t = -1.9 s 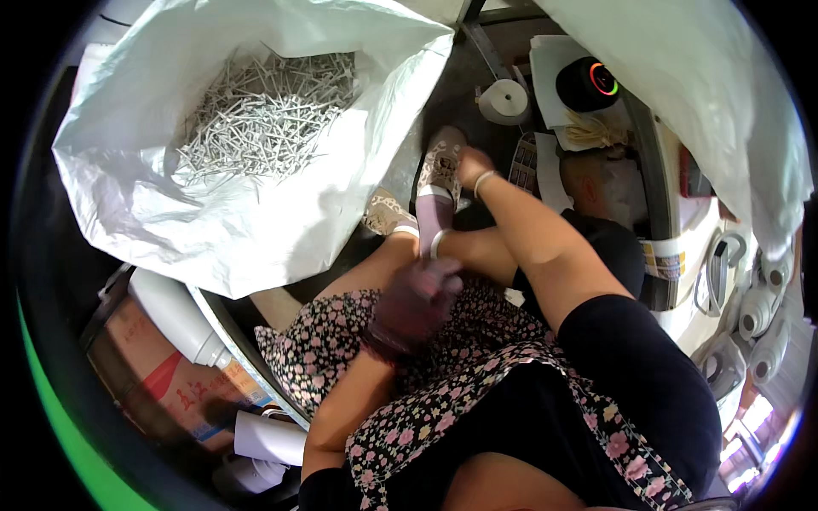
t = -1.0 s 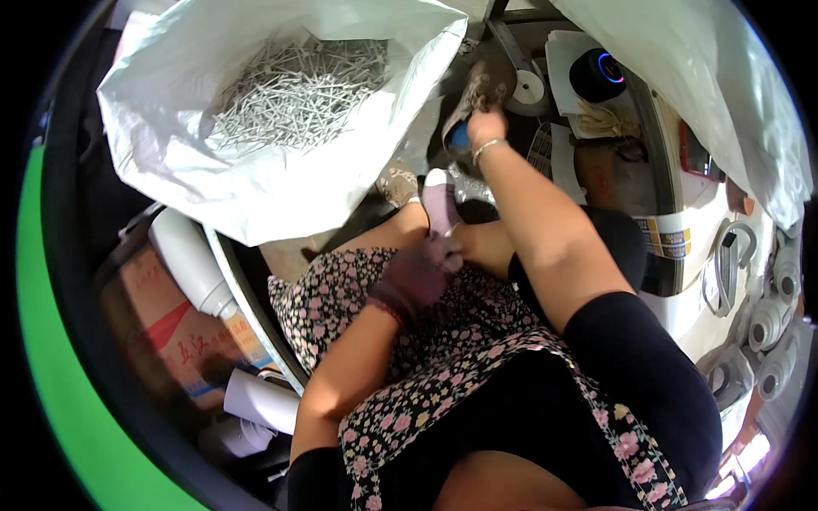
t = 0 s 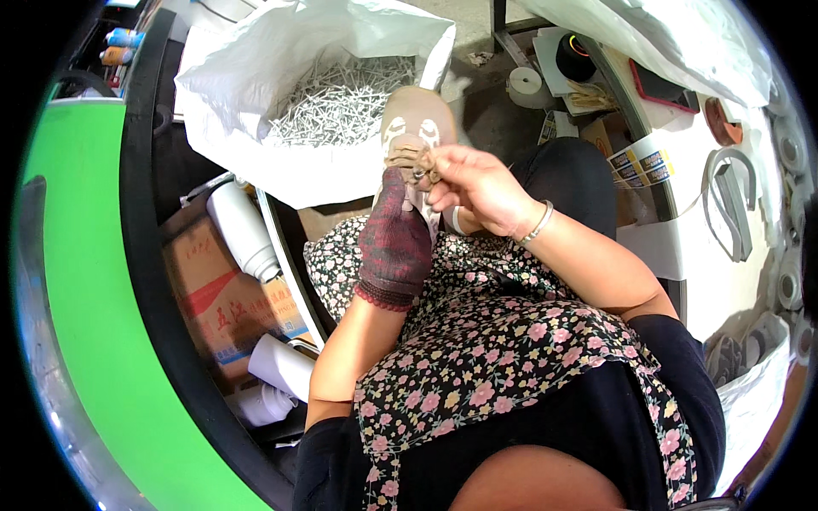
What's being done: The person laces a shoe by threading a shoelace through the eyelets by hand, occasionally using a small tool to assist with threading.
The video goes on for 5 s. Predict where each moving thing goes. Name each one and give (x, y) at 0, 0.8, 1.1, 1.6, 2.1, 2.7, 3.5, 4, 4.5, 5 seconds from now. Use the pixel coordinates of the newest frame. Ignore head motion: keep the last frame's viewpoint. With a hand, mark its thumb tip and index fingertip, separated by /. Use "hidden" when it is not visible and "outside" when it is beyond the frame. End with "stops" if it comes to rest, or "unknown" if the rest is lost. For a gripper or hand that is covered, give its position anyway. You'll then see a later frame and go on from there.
beige sneaker with blue insole: (414, 151) (427, 161) (422, 162) (437, 148) (469, 123) (404, 154) (438, 149) (439, 160) (437, 165) (432, 145)
knotted brown shoelace: (421, 166) (434, 164) (444, 163) (446, 173) (476, 147) (397, 179) (428, 201) (453, 219) (443, 189) (428, 158)
small yellow-handled knife: hidden hidden hidden hidden hidden hidden (732, 65) (466, 190) (517, 135) (458, 169)
left hand: (389, 175)/(420, 163) (430, 209)/(424, 183) (436, 213)/(428, 187) (437, 201)/(429, 176) (435, 152)/(446, 139) (416, 187)/(406, 155) (417, 188)/(425, 162) (463, 206)/(471, 194) (455, 229)/(462, 188) (435, 208)/(434, 205)
right hand: (438, 165)/(426, 162) (449, 150)/(446, 149) (461, 137)/(456, 136) (450, 183)/(452, 163) (487, 198)/(482, 177) (718, 79)/(715, 73) (747, 69)/(728, 44) (479, 199)/(463, 177) (493, 154)/(503, 130) (442, 186)/(446, 168)

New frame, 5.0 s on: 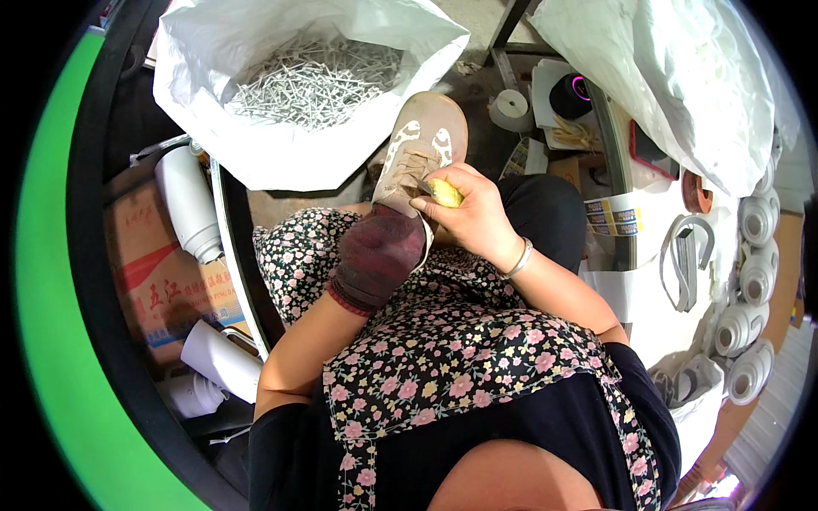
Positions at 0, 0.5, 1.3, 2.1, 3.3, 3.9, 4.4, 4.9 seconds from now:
beige sneaker with blue insole: (418, 160) (418, 171) (428, 159) (379, 147) (402, 162) (417, 162) stops
knotted brown shoelace: (410, 172) (428, 199) (444, 199) (476, 247) (415, 200) (427, 206) (427, 204) (410, 192)
small yellow-handled knife: (441, 192) (469, 200) (485, 178) (498, 206) (528, 151) (459, 173) (478, 188) (446, 186)
left hand: (406, 225)/(405, 222) (413, 240)/(413, 245) (414, 217)/(415, 201) (354, 182)/(378, 167) (351, 182)/(390, 169) (373, 187)/(403, 174) (395, 185)/(411, 173) (421, 208)/(413, 181)
right hand: (421, 206)/(429, 188) (441, 226)/(447, 223) (466, 178)/(466, 176) (475, 224)/(475, 224) (499, 158)/(489, 145) (433, 199)/(440, 201) (459, 198)/(470, 173) (437, 196)/(454, 175)

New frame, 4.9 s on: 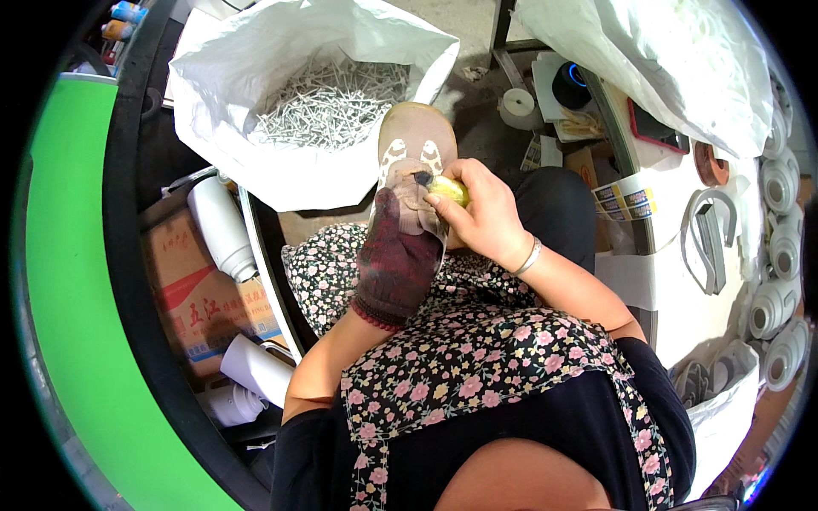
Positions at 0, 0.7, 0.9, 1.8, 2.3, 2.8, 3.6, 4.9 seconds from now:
beige sneaker with blue insole: (415, 166) (407, 176) (439, 150) (409, 159) (435, 138) (419, 132) (278, 221) (460, 170)
knotted brown shoelace: (413, 198) (406, 205) (397, 185) (372, 190) (380, 185) (388, 181) hidden hidden
small yellow-handled knife: (444, 188) (585, 120) (493, 154) (490, 189) (411, 176) (411, 180) (423, 184) (588, 330)
left hand: (424, 212)/(415, 188) (372, 202)/(389, 186) (373, 180)/(401, 165) (361, 184)/(378, 170) (361, 181)/(402, 166) (353, 182)/(389, 163) (384, 184)/(368, 166) (356, 150)/(381, 141)
right hand: (435, 198)/(450, 177) (575, 118)/(577, 122) (471, 167)/(483, 150) (469, 199)/(477, 197) (402, 198)/(405, 186) (397, 201)/(400, 198) (406, 202)/(415, 200) (575, 331)/(575, 328)

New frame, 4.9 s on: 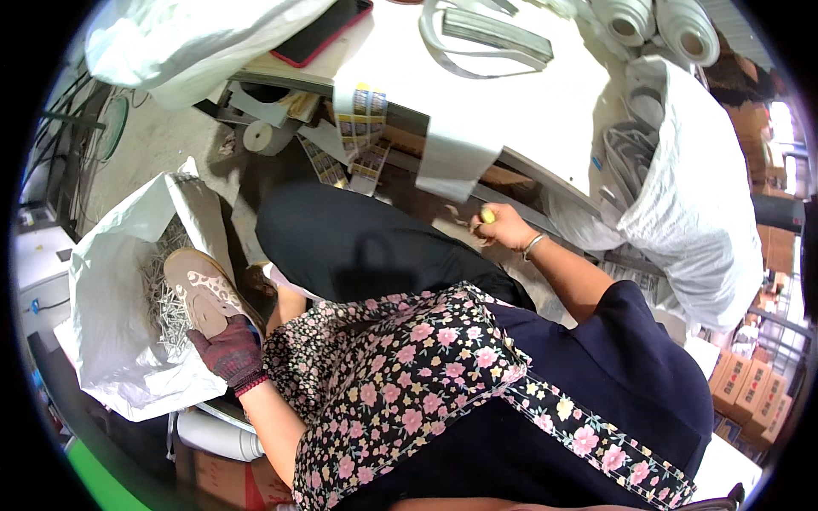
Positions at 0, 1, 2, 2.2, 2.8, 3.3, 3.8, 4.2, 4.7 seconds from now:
beige sneaker with blue insole: (207, 294) (235, 304) (243, 240) (267, 223) (277, 223) stops
long cream shoelace: (280, 108) (280, 108) (280, 108) (280, 108) (280, 108) (280, 108) (280, 108) (280, 108) (315, 96)
left hand: (190, 327)/(196, 300) (216, 333)/(224, 308) (226, 268)/(234, 254) (250, 251)/(259, 235) (239, 280)/(242, 266) (251, 297)/(247, 281) (256, 292)/(247, 284) (260, 290)/(260, 289) (295, 306)/(282, 291)
right hand: (477, 230)/(475, 226) (475, 222)/(473, 210) (483, 90)/(473, 69) (499, 118)/(488, 98) (323, 162)/(297, 153) (256, 163)/(246, 155) (279, 132)/(269, 126) (298, 142)/(292, 146) (325, 90)/(329, 86)

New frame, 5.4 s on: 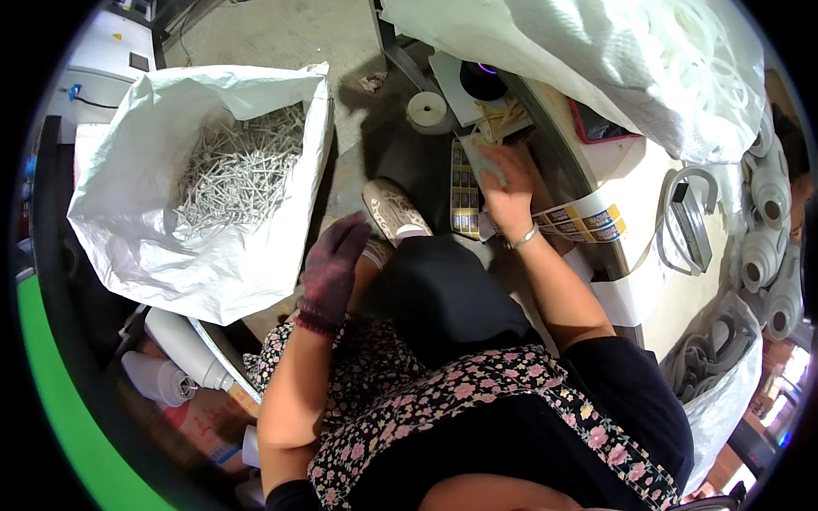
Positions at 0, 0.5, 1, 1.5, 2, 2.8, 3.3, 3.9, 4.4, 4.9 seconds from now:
long cream shoelace: (496, 128) (464, 156) (383, 193) (340, 279) (392, 212) (342, 276) (350, 274) (318, 300) (444, 232) (410, 254)
second cream shoelace: (505, 119) (499, 127) (470, 144) (479, 140) (473, 222) (423, 189) (494, 122) hidden hidden (509, 117)
left hand: (365, 235)/(365, 216) (407, 202)/(408, 181) (128, 313)/(125, 298) (132, 393)/(128, 383) (364, 244)/(364, 224) (334, 359)/(336, 342) (359, 329)/(362, 334) (354, 327)/(350, 319) (421, 343)/(418, 323) (415, 304)/(415, 297)
right hand: (491, 167)/(485, 152) (413, 217)/(411, 214) (462, 161)/(461, 153) (471, 163)/(470, 160) (407, 214)/(422, 210) (432, 199)/(431, 192) (551, 112)/(545, 98) (319, 288)/(289, 279) (465, 67)/(448, 54) (447, 176)/(449, 177)

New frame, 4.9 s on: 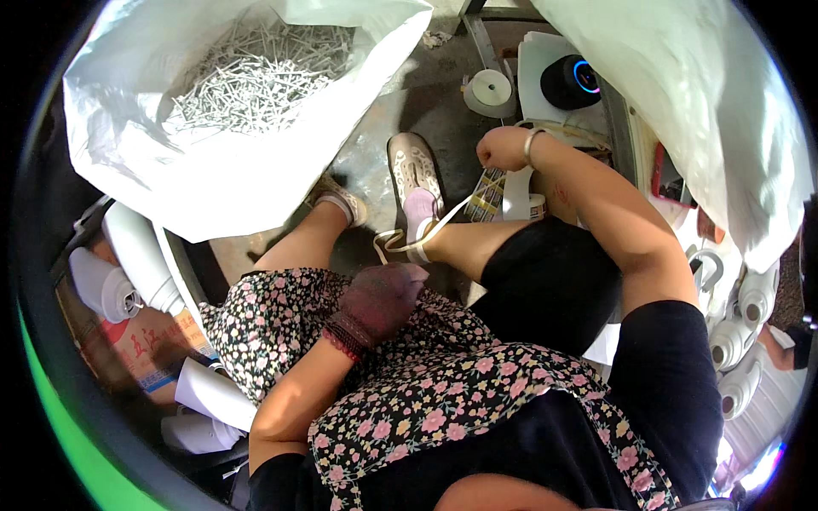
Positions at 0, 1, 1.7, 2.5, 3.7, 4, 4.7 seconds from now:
beige sneaker with blue insole: (414, 175) (407, 150) (381, 145) (363, 95) (353, 96) (383, 196) (395, 155)
long cream shoelace: (432, 230) (403, 250) (386, 281) (414, 150) (380, 108) (381, 134) (457, 108)
left hand: (422, 286)/(422, 277) (419, 309)/(425, 290) (364, 222)/(377, 184) (411, 164)/(412, 150) (347, 147)/(349, 127) (346, 145)/(358, 130) (367, 174)/(377, 108)
right hand: (491, 163)/(491, 164) (433, 163)/(438, 163) (383, 194)/(412, 193) (426, 117)/(429, 113) (415, 137)/(394, 80) (422, 143)/(376, 117) (451, 67)/(435, 84)

